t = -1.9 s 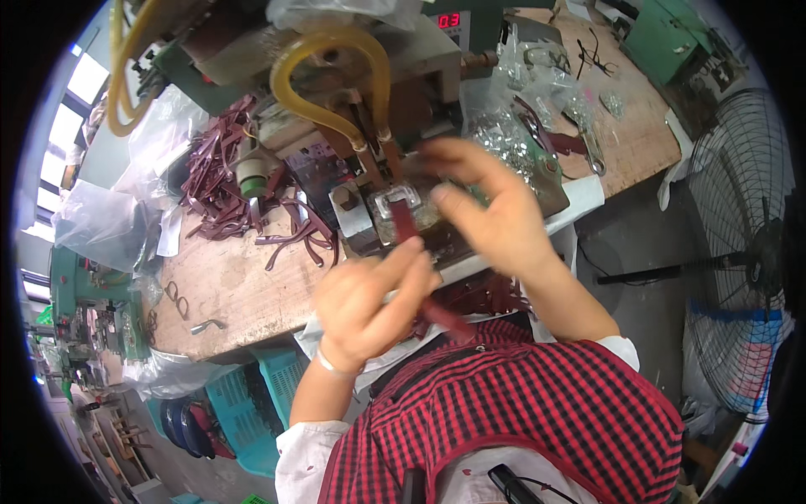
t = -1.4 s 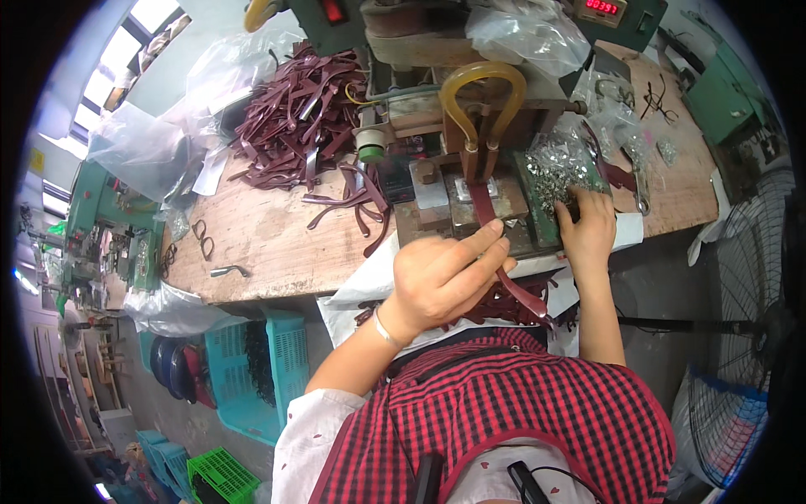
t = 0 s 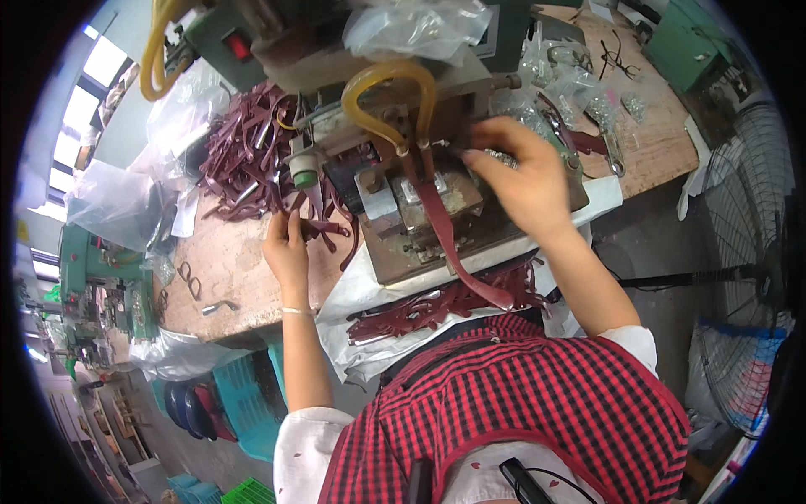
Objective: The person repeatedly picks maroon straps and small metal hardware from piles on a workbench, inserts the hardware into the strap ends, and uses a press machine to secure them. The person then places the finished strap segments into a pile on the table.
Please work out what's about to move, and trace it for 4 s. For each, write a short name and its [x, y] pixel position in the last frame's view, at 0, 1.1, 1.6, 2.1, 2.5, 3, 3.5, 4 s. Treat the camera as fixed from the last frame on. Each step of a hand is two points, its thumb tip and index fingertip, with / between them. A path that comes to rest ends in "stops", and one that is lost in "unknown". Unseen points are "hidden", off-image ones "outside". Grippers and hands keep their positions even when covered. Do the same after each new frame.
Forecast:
maroon strap: [312, 227] [461, 261] [454, 250] [454, 250] [454, 250] [454, 250] hidden hidden
maroon strap: hidden hidden hidden hidden hidden [298, 228] [445, 274] [452, 254]
left hand: [293, 213]/[295, 217] [471, 247]/[464, 243] [318, 213]/[315, 200] [230, 205]/[225, 187] [271, 240]/[267, 234] [307, 226]/[313, 229] [454, 262]/[450, 251] [452, 247]/[459, 240]
right hand: [470, 157]/[468, 131] [532, 173]/[537, 158] [536, 155]/[540, 153] [530, 141]/[531, 140] [563, 189]/[562, 181] [439, 176]/[444, 145] [465, 187]/[452, 146] [493, 149]/[495, 139]

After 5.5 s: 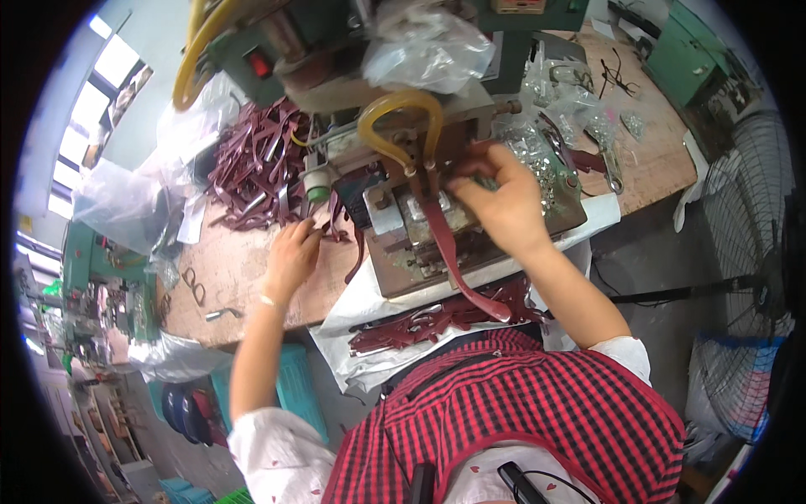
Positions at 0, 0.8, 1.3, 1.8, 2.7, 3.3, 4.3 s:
maroon strap: [322, 233] [452, 268] [456, 270] [451, 268] [451, 268] hidden hidden
maroon strap: hidden hidden hidden hidden [295, 245] [458, 275] [571, 256]
left hand: [315, 241]/[319, 231] [460, 275]/[456, 270] [453, 287]/[449, 286] [282, 231]/[286, 226] [294, 237]/[296, 235] [463, 268]/[459, 264] [237, 167]/[233, 172]
right hand: [453, 182]/[456, 155] [511, 188]/[509, 170] [509, 171]/[509, 160] [533, 174]/[533, 168] [442, 191]/[446, 170] [492, 182]/[489, 162] [560, 191]/[567, 188]

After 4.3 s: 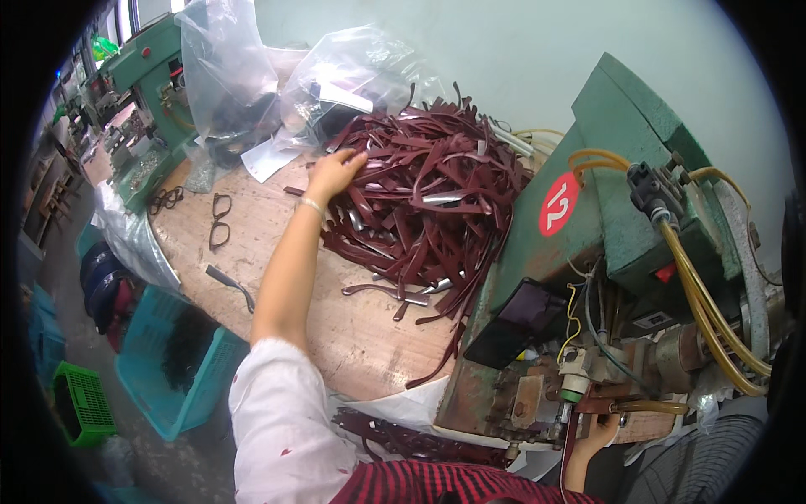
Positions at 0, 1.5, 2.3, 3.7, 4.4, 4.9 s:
maroon strap: hidden [511, 490] [555, 458] [555, 458] hidden hidden
maroon strap: hidden hidden hidden [408, 308] [542, 455] [546, 456]
left hand: [366, 156]/[351, 153] [529, 451]/[537, 442] [439, 431]/[447, 426] [412, 316]/[410, 311] [545, 445]/[556, 448] [372, 434]/[382, 444]
right hand: [595, 405]/[599, 404] [574, 418]/[590, 386] [591, 402]/[597, 398] [574, 392]/[590, 370] [577, 394]/[587, 387] [597, 389]/[602, 385]

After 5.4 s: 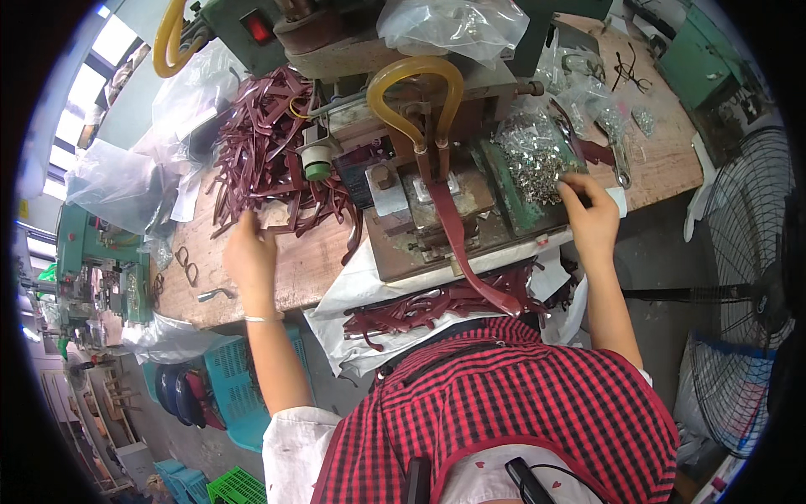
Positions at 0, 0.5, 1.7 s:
maroon strap: hidden [279, 214] [468, 262]
left hand: [264, 231]/[257, 224] [281, 198]/[284, 190] [472, 251]/[469, 250]
right hand: [564, 187]/[565, 180] [515, 181]/[510, 168] [531, 168]/[535, 159]

